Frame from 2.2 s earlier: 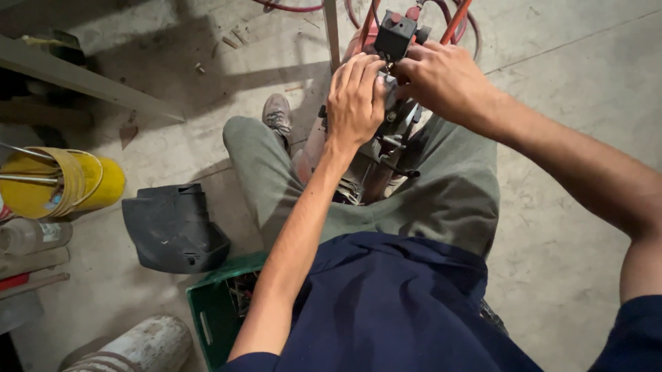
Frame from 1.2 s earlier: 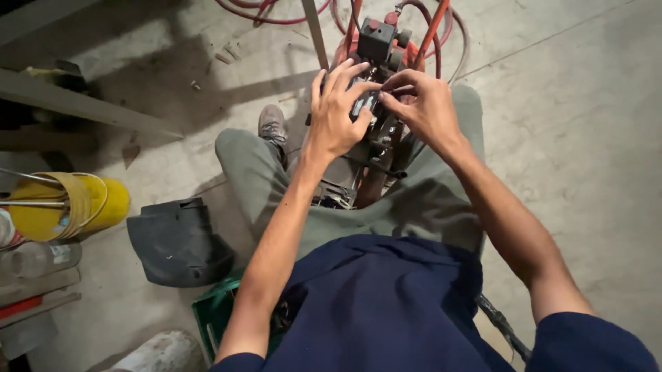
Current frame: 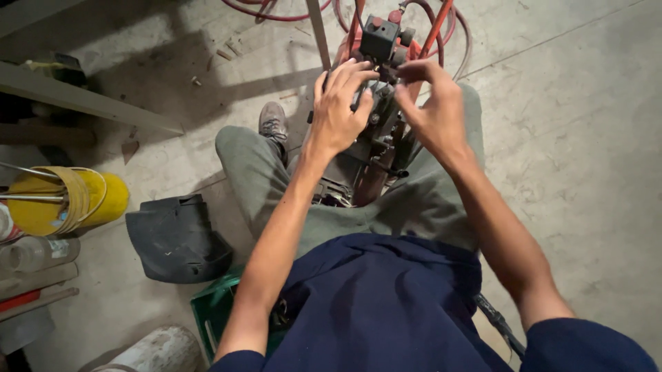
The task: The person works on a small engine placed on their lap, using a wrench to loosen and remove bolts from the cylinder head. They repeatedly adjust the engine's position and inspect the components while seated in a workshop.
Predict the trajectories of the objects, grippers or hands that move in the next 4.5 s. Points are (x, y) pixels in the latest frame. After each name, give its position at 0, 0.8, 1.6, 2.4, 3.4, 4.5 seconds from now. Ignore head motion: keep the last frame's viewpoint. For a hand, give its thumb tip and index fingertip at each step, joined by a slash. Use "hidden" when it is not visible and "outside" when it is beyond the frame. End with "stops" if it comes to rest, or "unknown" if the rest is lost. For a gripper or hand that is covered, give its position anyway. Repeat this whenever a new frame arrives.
long steel head bolt: (376, 83) (386, 87) (387, 90) (390, 90) (385, 91) (385, 94)
left hand: (368, 95)/(375, 77) (384, 96)/(384, 79) (390, 93)/(378, 82) (387, 102)/(388, 80) (387, 98)/(379, 77) (384, 101)/(380, 82)
right hand: (400, 90)/(403, 71) (436, 111)/(437, 106) (432, 114)/(432, 110) stops

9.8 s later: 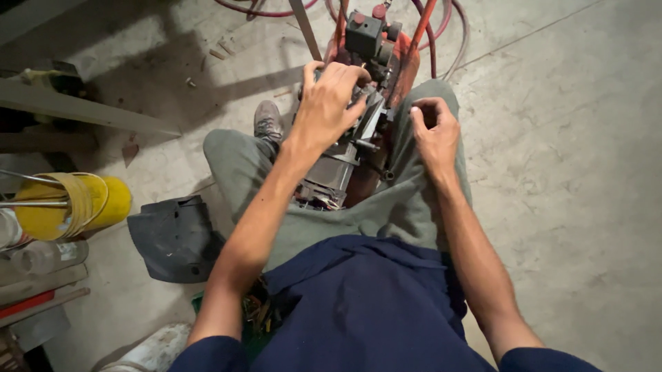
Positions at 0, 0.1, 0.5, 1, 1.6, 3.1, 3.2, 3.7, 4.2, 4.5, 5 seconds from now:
long steel head bolt: (365, 88) (365, 88) (367, 90) (367, 88) (367, 86) (379, 140) (383, 142) (381, 151) (387, 150) (311, 143) hidden
left hand: (363, 98)/(367, 79) (360, 98)/(367, 80) (363, 98)/(364, 89) (363, 84)/(366, 66) (357, 96)/(364, 79) (337, 147)/(327, 128) (346, 154)/(332, 131) (350, 161)/(342, 142) (342, 178)/(348, 160) (315, 145)/(314, 136) outside
right hand: (416, 112)/(417, 107) (416, 111)/(416, 107) (415, 112)/(416, 107) (415, 111)/(416, 106) (417, 111)/(417, 106) (378, 146)/(379, 131) (381, 150)/(383, 135) (380, 155)/(383, 144) (391, 147)/(390, 139) (393, 128)/(380, 121) (409, 137)/(404, 133)

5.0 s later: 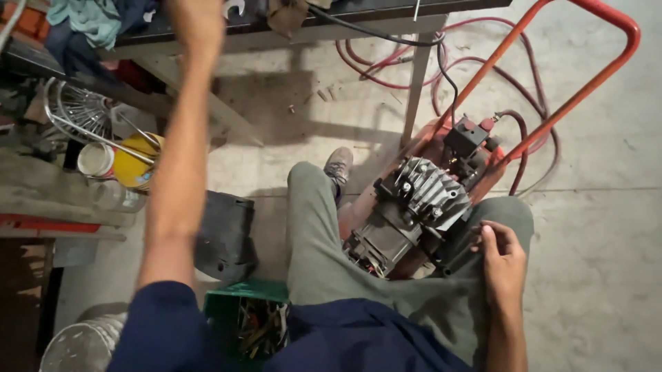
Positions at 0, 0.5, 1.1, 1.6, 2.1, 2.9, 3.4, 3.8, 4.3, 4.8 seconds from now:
long steel head bolt: (437, 212) (437, 212) (437, 212) (442, 193) (443, 193) hidden hidden (455, 186) (472, 188) hidden
left hand: outside/(238, 2) outside/(213, 0) (397, 181)/(394, 178) (446, 197)/(434, 189) (447, 199)/(436, 192) (432, 185)/(431, 185) (434, 183)/(431, 182) (451, 187)/(445, 187) (468, 186)/(469, 187) (292, 59)/(294, 62)
right hand: (487, 231)/(482, 224) (483, 230)/(481, 224) (486, 219)/(485, 213) (483, 214)/(481, 208) (482, 215)/(481, 209) (485, 217)/(482, 211) (487, 217)/(484, 211) (489, 220)/(487, 214) (490, 222)/(488, 216) (485, 225)/(484, 219)

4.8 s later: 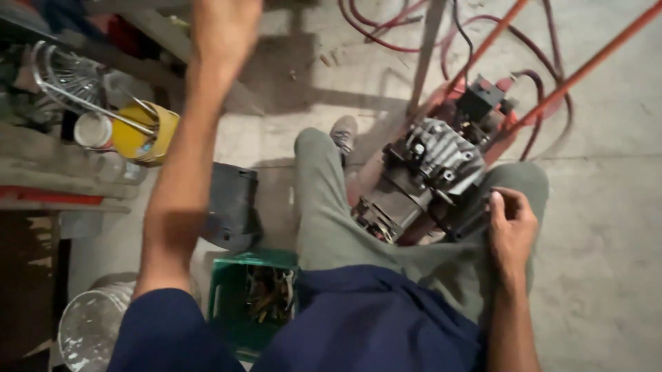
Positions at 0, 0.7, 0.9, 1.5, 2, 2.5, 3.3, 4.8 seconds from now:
long steel head bolt: (434, 128) (434, 128) (434, 128) (433, 118) (432, 112) (432, 113) (433, 117) (442, 117)
left hand: (294, 10)/(296, 15) (261, 12)/(253, 8) (327, 27)/(320, 22) (425, 108)/(423, 106) (439, 91)/(430, 90) (430, 115)/(424, 94) (426, 116)/(422, 102) (439, 115)/(430, 105)

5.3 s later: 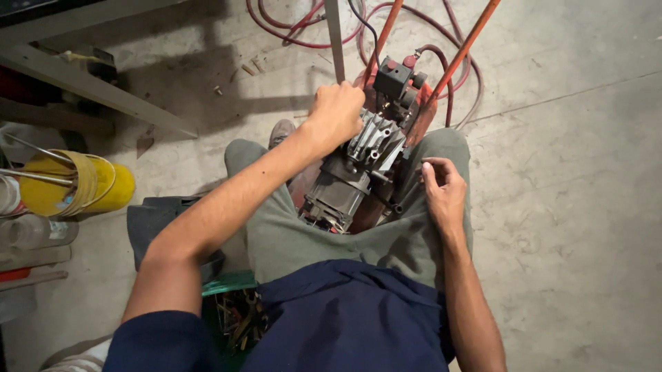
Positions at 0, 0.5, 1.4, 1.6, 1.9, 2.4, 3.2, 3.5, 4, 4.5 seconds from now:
left hand: (355, 118)/(346, 109) (356, 116)/(347, 106) (356, 107)/(363, 67) (353, 107)/(366, 75) (353, 108)/(365, 75) (356, 101)/(365, 74) (351, 104)/(361, 75) (355, 102)/(364, 75) (356, 100)/(364, 71) (356, 102)/(370, 81)

